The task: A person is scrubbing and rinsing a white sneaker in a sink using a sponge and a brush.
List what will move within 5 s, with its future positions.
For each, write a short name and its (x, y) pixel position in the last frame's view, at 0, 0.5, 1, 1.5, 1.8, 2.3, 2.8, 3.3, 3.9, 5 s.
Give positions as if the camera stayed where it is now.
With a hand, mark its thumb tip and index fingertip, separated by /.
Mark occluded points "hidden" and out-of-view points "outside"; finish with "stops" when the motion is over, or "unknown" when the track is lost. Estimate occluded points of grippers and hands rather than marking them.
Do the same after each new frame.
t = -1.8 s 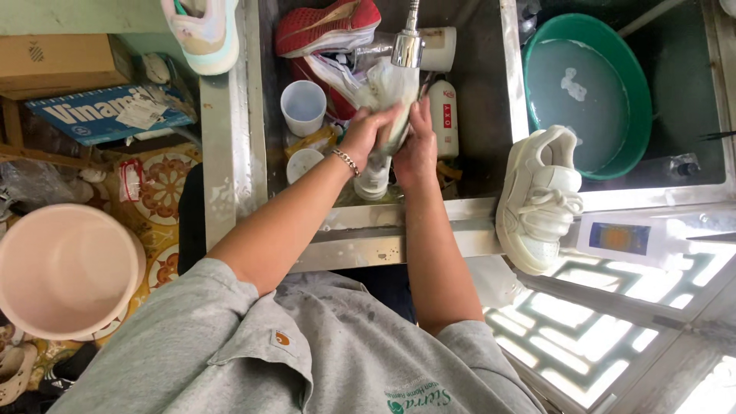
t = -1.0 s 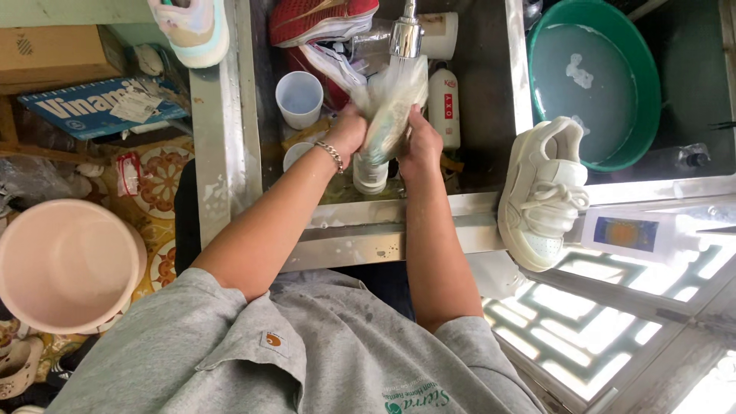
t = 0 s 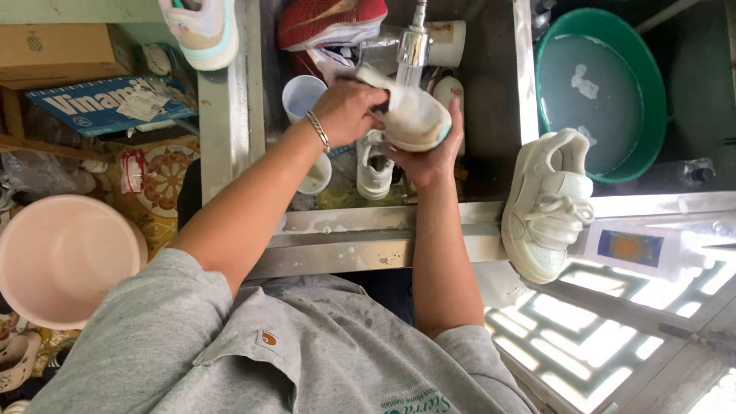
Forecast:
pastel white sneaker with blue and peach panels: (405, 110) (368, 130) (367, 134) (375, 128) (414, 111) (425, 106) (445, 82) (421, 81) (428, 99) (428, 94)
left hand: (381, 120)/(377, 111) (381, 153)/(377, 129) (343, 177)/(331, 160) (370, 119)/(356, 124) (400, 120)/(404, 107) (404, 88)/(396, 106) (426, 92)/(402, 100) (394, 72)/(387, 91) (400, 63)/(406, 66) (411, 78)/(407, 96)
right hand: (457, 96)/(415, 101) (411, 98)/(412, 102) (435, 90)/(411, 101) (397, 96)/(412, 87) (418, 86)/(454, 73) (434, 93)/(470, 83) (456, 68)/(484, 76) (423, 74)/(461, 83) (429, 82)/(466, 109) (443, 80)/(465, 94)

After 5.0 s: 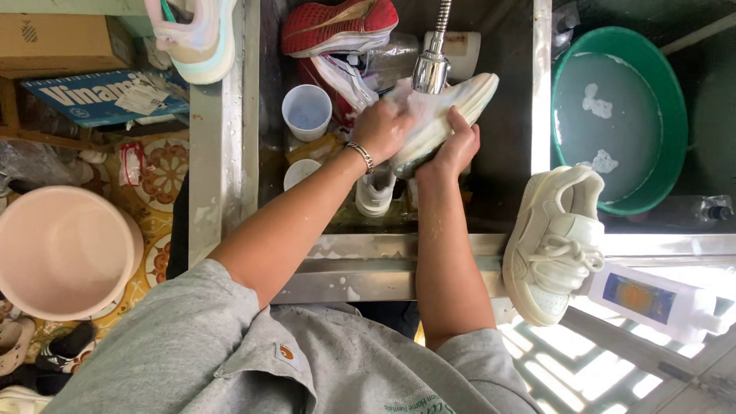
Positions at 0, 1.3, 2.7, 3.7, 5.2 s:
pastel white sneaker with blue and peach panels: (435, 118) (306, 131) (297, 123) (307, 136) (315, 156)
left hand: (417, 104)/(412, 118) (284, 174)/(277, 146) (280, 157)/(267, 127) (290, 161)/(283, 131) (288, 158)/(295, 139)
right hand: (451, 105)/(474, 118) outside (408, 187)/(428, 177) (460, 297)/(462, 300) (396, 310)/(404, 287)

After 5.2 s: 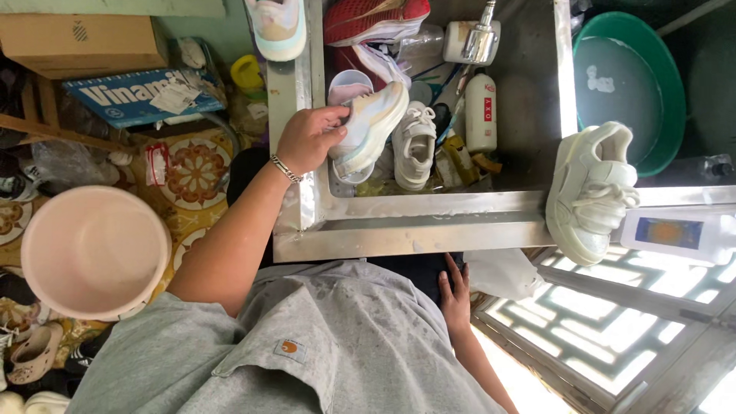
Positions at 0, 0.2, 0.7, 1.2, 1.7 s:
left hand: (347, 131)/(352, 114) (350, 136)/(352, 115) (356, 149)/(352, 119) (348, 134)/(352, 118) (346, 135)/(351, 118)
right hand: (442, 273)/(446, 253) (442, 275)/(446, 254) (442, 273)/(445, 254) (446, 272)/(445, 258) (611, 280)/(641, 290)

